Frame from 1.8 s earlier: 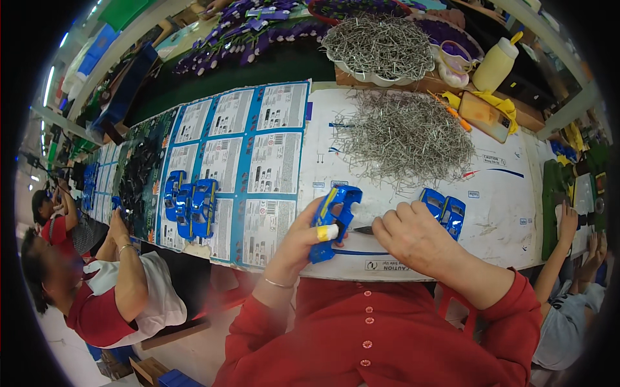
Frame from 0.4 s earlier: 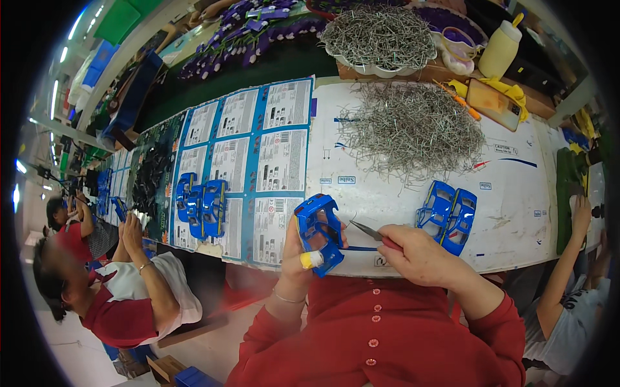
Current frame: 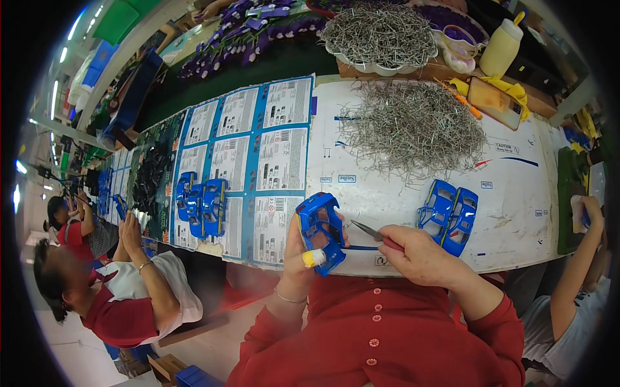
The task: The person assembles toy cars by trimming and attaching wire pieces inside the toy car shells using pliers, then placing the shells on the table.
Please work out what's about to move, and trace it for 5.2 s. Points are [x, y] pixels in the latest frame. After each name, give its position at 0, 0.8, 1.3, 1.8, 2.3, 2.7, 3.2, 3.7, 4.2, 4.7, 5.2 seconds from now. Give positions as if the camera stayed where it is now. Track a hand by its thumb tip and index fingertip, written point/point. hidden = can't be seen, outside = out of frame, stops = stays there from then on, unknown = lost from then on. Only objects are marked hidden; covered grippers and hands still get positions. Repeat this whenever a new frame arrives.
red-handled pliers: [375, 234] [359, 247] [359, 247] [358, 248] [358, 249] [358, 247] [360, 248] [362, 248] [360, 248] [360, 245] [355, 239]
blue toy car shell: [321, 232] [299, 225] [296, 225] [298, 224] [300, 222] [302, 222] [304, 222] stops
left hand: [323, 258]/[318, 200] [280, 242]/[285, 196] [281, 246]/[285, 199] [272, 239]/[286, 197] [285, 233]/[282, 195] [288, 232]/[285, 195] [291, 228]/[288, 194] [313, 250]/[294, 192] [319, 259]/[300, 193] [324, 244]/[299, 196] [322, 229]/[298, 199]
right hand: [382, 250]/[382, 243] [373, 262]/[371, 249] unknown

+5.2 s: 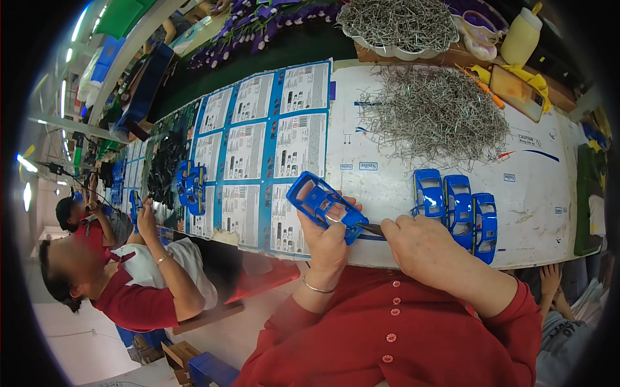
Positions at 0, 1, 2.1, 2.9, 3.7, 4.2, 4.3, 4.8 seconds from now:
red-handled pliers: [376, 229] [365, 224] [398, 226] [495, 213] [403, 209] [390, 206] [399, 195] [382, 170]
blue toy car shell: [325, 206] [332, 203] [241, 184] [225, 196] stops
blue toy car shell: [428, 196] [428, 196] [428, 196] [430, 191] [346, 199] [325, 185] [326, 185] [284, 192]
blue toy car shell: [458, 211] [458, 211] [458, 211] [456, 214] [364, 211] [346, 179] stops
blue toy car shell: [483, 227] [483, 227] [483, 227] [479, 229] [394, 233] [377, 229] stops
left hand: [342, 218]/[317, 186] [347, 221]/[323, 183] [270, 197]/[239, 175] [444, 219]/[441, 188] [336, 206]/[332, 174] [346, 206]/[319, 173] [343, 207]/[319, 171] [296, 206]/[293, 171]
right hand: [399, 244]/[395, 236] [391, 237]/[388, 223] [413, 245]/[415, 232] [489, 228]/[496, 213] [399, 232]/[411, 204] [390, 224]/[394, 197] [400, 215]/[404, 195] [404, 184]/[400, 171]

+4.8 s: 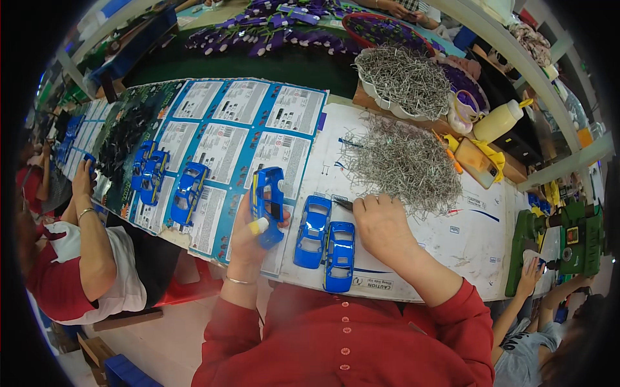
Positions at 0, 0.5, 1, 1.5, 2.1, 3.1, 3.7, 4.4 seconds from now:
red-handled pliers: [349, 205] [378, 231] [365, 257] [369, 257] [363, 261] [346, 259] [345, 257] [339, 255]
blue toy car shell: [268, 205] [308, 242] [337, 239] [345, 237] [343, 229] [336, 237] [311, 225] [308, 225]
left hand: [265, 222]/[265, 186] [312, 267]/[304, 210] [316, 268]/[330, 218] [306, 243]/[335, 206] [321, 251]/[322, 204] [289, 246]/[323, 215] [317, 243]/[312, 208] [309, 244]/[307, 209]
right hand: [366, 222]/[364, 209] [382, 244]/[387, 235] [370, 276]/[372, 263] [371, 277]/[372, 262] [366, 278]/[371, 263] [356, 278]/[358, 260] [352, 277]/[359, 264] [351, 272]/[353, 262]

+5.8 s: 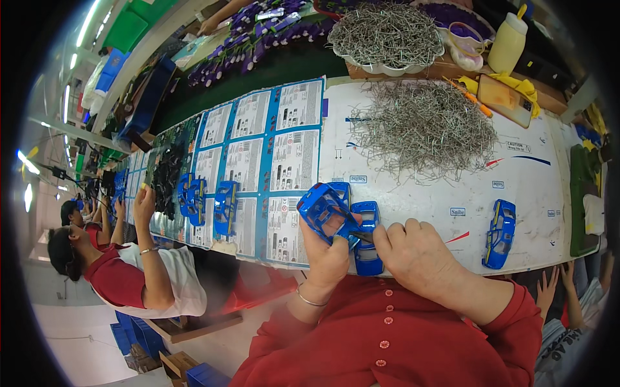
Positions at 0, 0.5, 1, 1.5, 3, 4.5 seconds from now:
red-handled pliers: [366, 236] [364, 236] [361, 233] [423, 208] [395, 237] [364, 242]
blue toy car shell: [327, 214] [335, 216] [325, 213] [238, 197] [231, 208] [231, 208]
blue toy car shell: [340, 192] [340, 192] [340, 192] [340, 192] [330, 229] [309, 236]
left hand: [340, 236]/[328, 203] [342, 240]/[329, 202] [339, 238]/[323, 199] [246, 212]/[226, 193] [342, 259]/[343, 192] [289, 258]/[295, 203]
right hand: [393, 251]/[392, 238] [394, 248]/[393, 238] [390, 248]/[387, 233] [431, 227]/[436, 215] [398, 256]/[403, 243] [375, 261]/[382, 248]

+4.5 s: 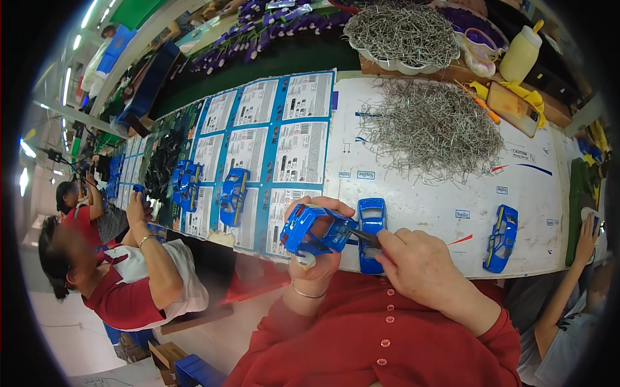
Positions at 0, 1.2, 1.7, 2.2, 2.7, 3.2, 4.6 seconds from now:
red-handled pliers: [371, 239] [373, 236] [370, 231] [368, 231] [366, 233] [365, 229] [433, 208]
blue toy car shell: [318, 230] [316, 209] [316, 207] [328, 209] [334, 209] [344, 207] [254, 203]
blue toy car shell: [372, 235] [372, 235] [372, 235] [372, 235] [372, 235] [372, 235] [374, 220]
left hand: [297, 253]/[305, 195] [339, 227]/[330, 192] [337, 225]/[330, 191] [344, 231]/[339, 196] [346, 228]/[341, 199] [349, 235]/[335, 188] [384, 244]/[378, 197]
right hand: [381, 259]/[389, 246] [384, 256]/[390, 243] [383, 251]/[389, 242] [391, 250]/[389, 238] [393, 247]/[393, 239] [397, 245]/[394, 229] [451, 221]/[449, 210]

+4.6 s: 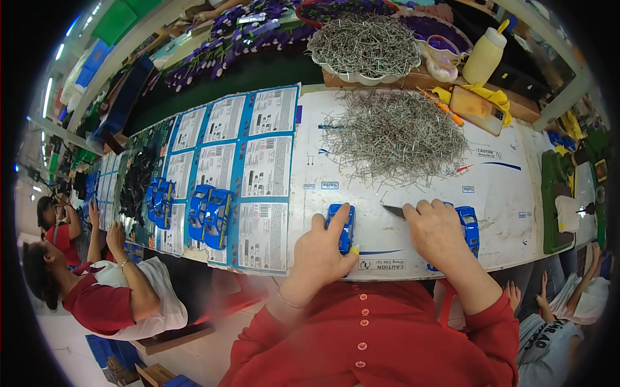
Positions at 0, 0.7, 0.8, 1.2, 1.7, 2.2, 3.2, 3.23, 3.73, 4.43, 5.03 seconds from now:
red-handled pliers: [398, 212] [363, 244] [364, 241] [368, 239] [365, 254] [368, 254] [345, 237] [345, 242] [366, 237] [376, 253] [392, 247]
blue toy car shell: [340, 228] [329, 238] [324, 236] [314, 243] [319, 263] [320, 264] [280, 211] [283, 215] [304, 212] [291, 211] [291, 218]
left hand: [352, 251]/[343, 206] [327, 238]/[335, 208] [322, 237]/[330, 208] [316, 255]/[317, 214] [317, 294]/[328, 243] [319, 296]/[330, 244] [269, 216]/[271, 188] [279, 219]/[272, 190] [325, 226]/[295, 188] [272, 211]/[295, 194] [287, 219]/[301, 193]
right hand: [418, 223]/[415, 213] [390, 251]/[380, 239] [390, 248]/[380, 237] [386, 250]/[382, 236] [375, 265]/[378, 268] [377, 264]/[382, 271] [357, 254]/[356, 243] [357, 256]/[356, 243] [370, 251]/[367, 237] [381, 266]/[375, 255] [395, 261]/[389, 250]

